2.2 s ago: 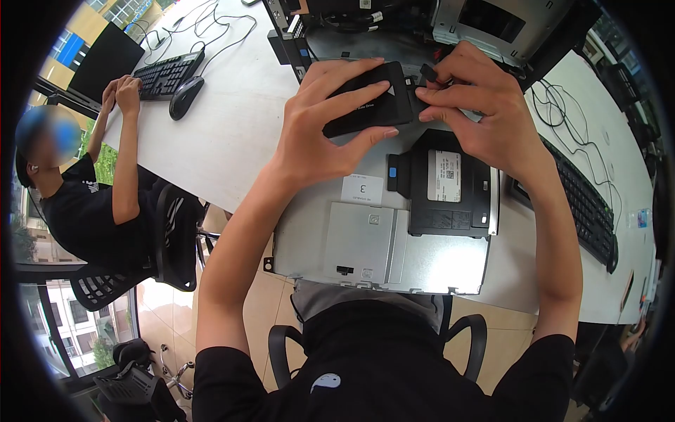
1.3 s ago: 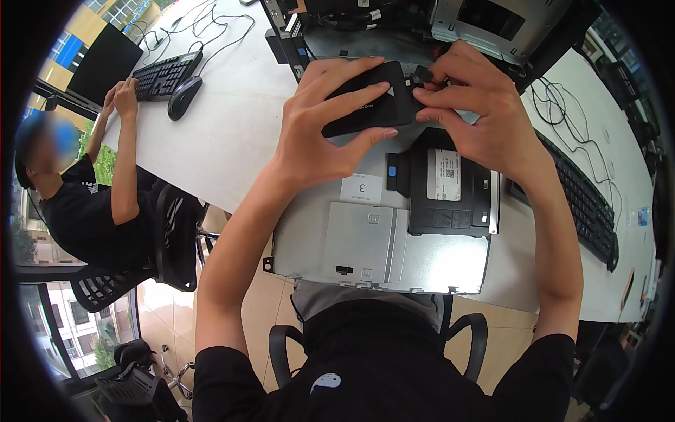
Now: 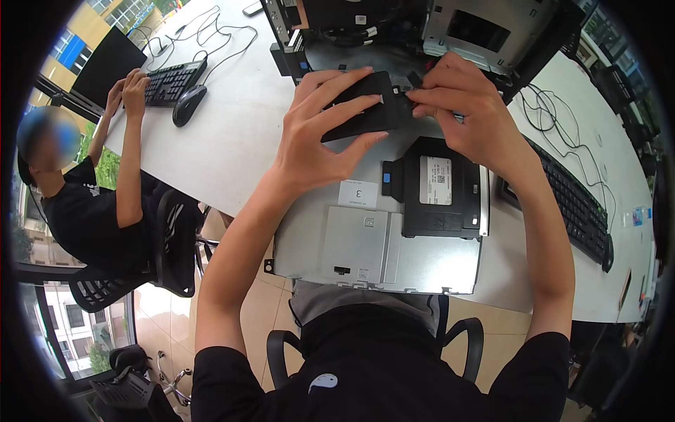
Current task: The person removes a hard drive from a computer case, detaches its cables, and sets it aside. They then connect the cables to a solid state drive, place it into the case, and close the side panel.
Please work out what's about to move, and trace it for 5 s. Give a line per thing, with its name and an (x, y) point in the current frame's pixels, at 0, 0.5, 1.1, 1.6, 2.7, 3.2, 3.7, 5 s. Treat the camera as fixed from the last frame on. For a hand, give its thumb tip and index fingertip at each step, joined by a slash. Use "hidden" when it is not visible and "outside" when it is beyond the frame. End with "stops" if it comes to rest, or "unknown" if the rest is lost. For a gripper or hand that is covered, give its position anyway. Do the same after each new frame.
black Lexar solid state drive: (356, 108) (359, 83) (346, 67) (344, 64) hidden (358, 68) stops
black optical drive with white label: (440, 189) (440, 189) (440, 189) (440, 189) (438, 187) (491, 173) (536, 61) (481, 17)
SATA power cable with colored wires: (409, 110) (426, 92) (406, 87) (402, 82) hidden (411, 91) stops
left hand: (370, 133)/(376, 96) (368, 109)/(384, 89) (331, 88)/(358, 68) (357, 89)/(348, 63) (435, 35)/outside outside outside (422, 19)/outside
right hand: (429, 104)/(416, 95) (458, 80)/(450, 72) (472, 76)/(468, 68) (461, 102)/(465, 94) (474, 236)/(459, 141) (520, 236)/(517, 124) (536, 130)/(572, 34) (497, 79)/(511, 3)

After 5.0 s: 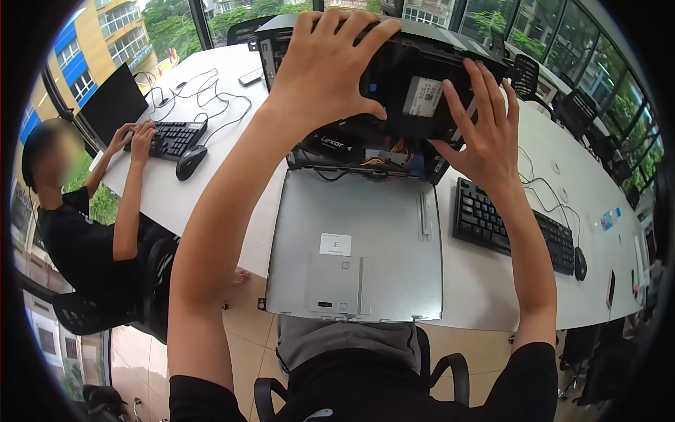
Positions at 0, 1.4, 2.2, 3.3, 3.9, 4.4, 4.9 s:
black optical drive with white label: (422, 97) (435, 96) stops
left hand: (380, 105)/(403, 24) (389, 96)/(393, 25) (361, 100)/(366, 75) (301, 151)/(302, 149) (319, 151)/(305, 154) (321, 149)/(307, 152) (292, 148)/(293, 145)
right hand: (440, 142)/(441, 82) (469, 117)/(476, 88) (442, 148)/(472, 113) (432, 161)/(474, 133) (434, 157)/(460, 133) (445, 155)/(464, 136) (448, 157)/(466, 136)

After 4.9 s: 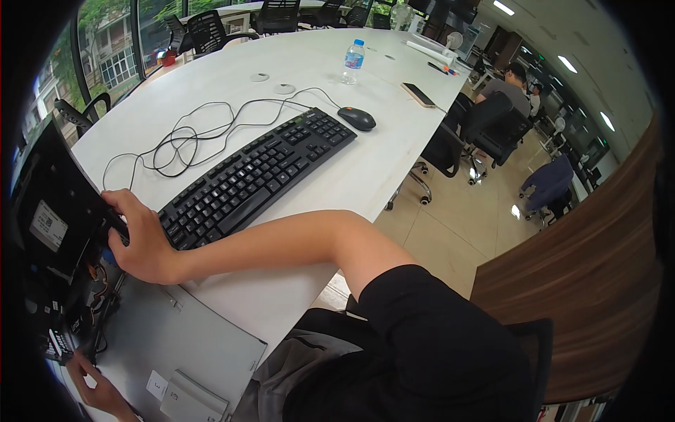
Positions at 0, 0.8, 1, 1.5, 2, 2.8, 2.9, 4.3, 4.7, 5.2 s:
black Lexar solid state drive: (77, 326) (77, 326) (77, 326) (77, 326) (77, 329) (84, 329) (84, 328) (91, 342) (90, 345) (90, 349)
left hand: (78, 356)/(75, 352) (76, 349)/(79, 355) (75, 349)/(80, 355) (76, 348)/(79, 355) (95, 344)/(81, 336) (97, 347)/(89, 341) (97, 347)/(89, 341) (89, 359)/(82, 343) (86, 354)/(83, 348) (85, 357)/(82, 352)
right hand: (115, 232)/(107, 196) (87, 237)/(77, 205) (65, 224)/(62, 183) (51, 188)/(60, 138) (65, 171)/(77, 126) (110, 333)/(101, 311) (109, 331)/(102, 311) (106, 330)/(98, 316) stops

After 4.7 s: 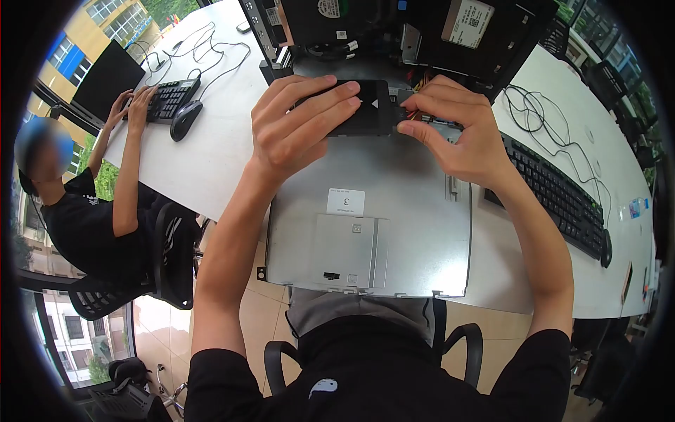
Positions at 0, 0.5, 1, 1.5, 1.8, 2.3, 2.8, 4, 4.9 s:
black Lexar solid state drive: (346, 108) (346, 110) (346, 111) (322, 95) (331, 102) (293, 86) (310, 90) (283, 84) (298, 88)
SATA power cable with colored wires: (406, 115) (409, 117) (413, 118) (400, 121) (394, 127) (394, 127) (394, 127) (394, 127) (404, 137)
black SATA data cable: (395, 98) (395, 98) (395, 98) (395, 98) (395, 98) (419, 102) (407, 121) (414, 117) (419, 121)
left hand: (332, 105)/(351, 102) (334, 106)/(349, 102) (328, 110)/(350, 103) (297, 109)/(318, 82) (308, 117)/(333, 93) (274, 92)/(292, 68) (307, 87)/(304, 74) (284, 91)/(260, 71) (294, 95)/(279, 74)
right hand: (403, 129)/(409, 113) (405, 133)/(411, 115) (408, 134)/(414, 115) (401, 130)/(407, 122) (422, 102)/(426, 90) (432, 99)/(429, 88) (400, 137)/(397, 113) (432, 149)/(427, 129) (451, 134)/(438, 123)

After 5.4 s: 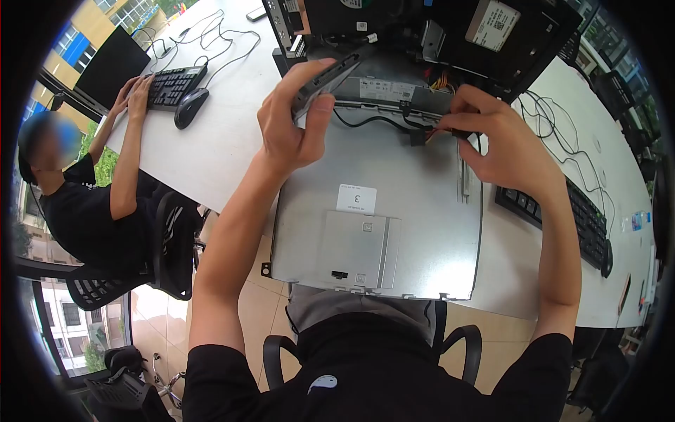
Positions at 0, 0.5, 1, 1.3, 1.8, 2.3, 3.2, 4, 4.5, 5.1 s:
black Lexar solid state drive: (325, 84) (329, 85) (340, 87) (355, 87) (369, 94) (372, 99) (373, 101) (366, 97) (361, 96) (362, 95)
SATA power cable with colored wires: (425, 136) (436, 143) (445, 102) (434, 102) (428, 108) (428, 113) (426, 116) (425, 111) (423, 127) (423, 127)
left hand: (325, 91)/(319, 62) (334, 93)/(333, 63) (341, 98)/(348, 61) (337, 106)/(384, 72) (346, 114)/(395, 84) (339, 118)/(398, 94) (342, 120)/(400, 95) (340, 118)/(396, 90) (342, 112)/(388, 85) (338, 113)/(384, 83)
right hand: (463, 145)/(448, 130) (444, 158)/(436, 131) (440, 117)/(441, 96) (437, 120)/(437, 98) (430, 126)/(429, 102) (428, 129)/(426, 105) (428, 132)/(427, 110) (442, 113)/(437, 93) (450, 130)/(455, 122) (470, 81)/(460, 66)

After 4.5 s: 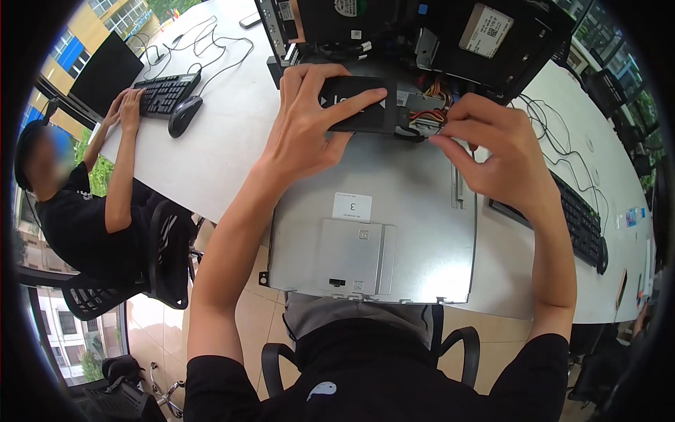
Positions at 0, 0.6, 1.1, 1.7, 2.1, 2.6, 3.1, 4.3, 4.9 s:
black Lexar solid state drive: (355, 104) (356, 103) (366, 121) (361, 113) (369, 119) (365, 123) (365, 124) (362, 126) (370, 139)
black SATA data cable: (411, 134) (411, 134) (413, 125) (408, 109) (415, 106) (426, 108) (434, 115) (438, 107) (420, 136)
left hand: (336, 120)/(382, 93) (333, 121)/(378, 91) (333, 134)/(392, 114) (337, 131)/(391, 104) (362, 144)/(394, 91) (367, 144)/(379, 96) (366, 147)/(377, 97) (359, 146)/(373, 94) (366, 159)/(387, 109)
right hand: (444, 137)/(449, 130) (464, 89)/(454, 74) (420, 128)/(402, 117) (415, 114)/(401, 107) (417, 110)/(412, 107) (432, 110)/(424, 102) (438, 123)/(423, 110) (445, 112)/(432, 102) (430, 141)/(416, 131)

